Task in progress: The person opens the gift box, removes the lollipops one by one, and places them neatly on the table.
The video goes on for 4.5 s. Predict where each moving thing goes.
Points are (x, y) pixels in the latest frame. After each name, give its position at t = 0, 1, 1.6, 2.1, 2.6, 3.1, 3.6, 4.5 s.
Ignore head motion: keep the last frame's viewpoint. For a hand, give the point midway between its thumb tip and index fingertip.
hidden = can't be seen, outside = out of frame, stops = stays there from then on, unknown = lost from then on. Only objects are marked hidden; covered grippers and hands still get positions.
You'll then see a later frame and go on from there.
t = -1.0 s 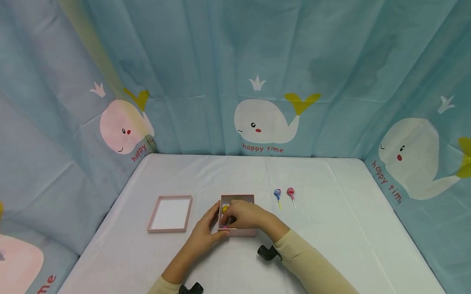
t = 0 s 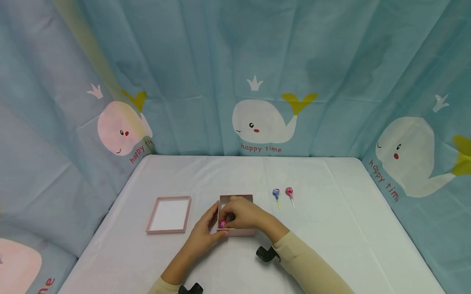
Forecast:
pink lollipop with white stick: (223, 224) (238, 207) (258, 189) (281, 177) (301, 173) (305, 180) (303, 186) (303, 189)
right hand: (218, 228) (230, 210) (252, 190) (276, 179) (296, 173) (300, 179) (299, 186) (299, 187)

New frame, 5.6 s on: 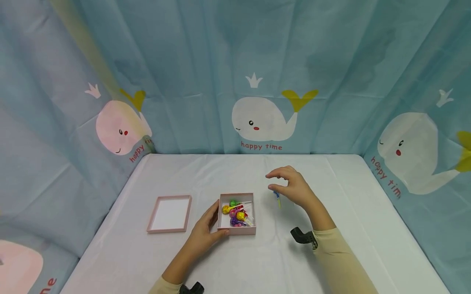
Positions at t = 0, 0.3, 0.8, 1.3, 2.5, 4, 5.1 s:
purple lollipop: (233, 221) (233, 221) (233, 221) (233, 221) (233, 222) (237, 202) (273, 181)
right hand: (263, 183) (247, 191) (232, 207) (225, 217) (226, 224) (231, 204) (268, 182)

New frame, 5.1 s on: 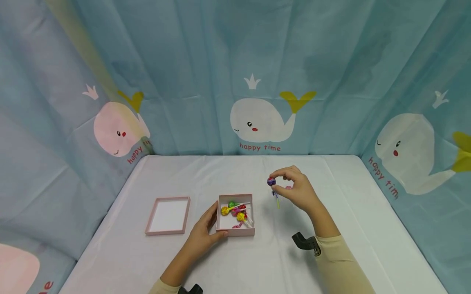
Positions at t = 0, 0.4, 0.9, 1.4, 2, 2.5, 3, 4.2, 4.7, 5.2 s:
purple lollipop: (272, 182) (288, 175) (304, 174) (314, 178) (313, 185) stops
right hand: (267, 183) (284, 176) (301, 175) (312, 178) (312, 185) (310, 187) (311, 186) (309, 177) (281, 177) (251, 182)

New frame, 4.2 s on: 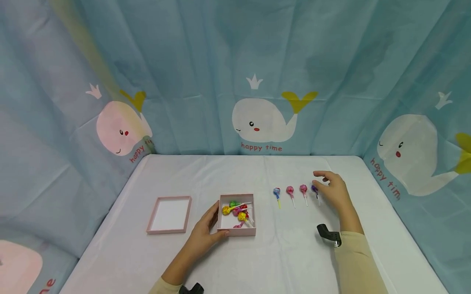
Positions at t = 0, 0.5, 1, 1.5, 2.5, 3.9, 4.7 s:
yellow lollipop: (226, 211) (226, 211) (226, 211) (226, 211) (225, 213) (235, 199) (270, 189)
right hand: (311, 178) (282, 177) (252, 182) (228, 194) (220, 215) (228, 201) (262, 192)

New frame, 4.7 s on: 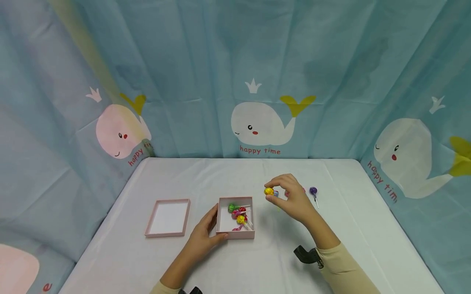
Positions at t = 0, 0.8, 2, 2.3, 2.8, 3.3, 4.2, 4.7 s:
yellow lollipop: (269, 191) (300, 179) (329, 183) (328, 186) (326, 189) stops
right hand: (261, 194) (295, 180) (328, 181) (326, 185) (323, 189) (323, 189) (324, 180) (296, 179)

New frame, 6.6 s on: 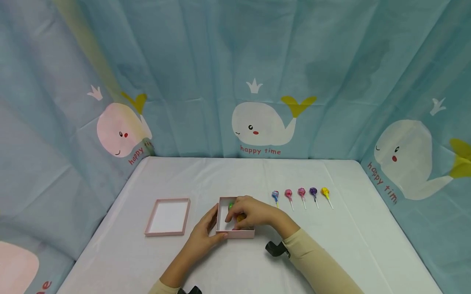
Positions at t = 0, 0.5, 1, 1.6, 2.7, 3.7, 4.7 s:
pink lollipop with pink stick: (235, 228) (234, 228) (233, 227) (231, 222) (262, 202) (280, 215) (279, 218)
right hand: (226, 228) (226, 232) (228, 235) (223, 225) (255, 204) (274, 215) (275, 217)

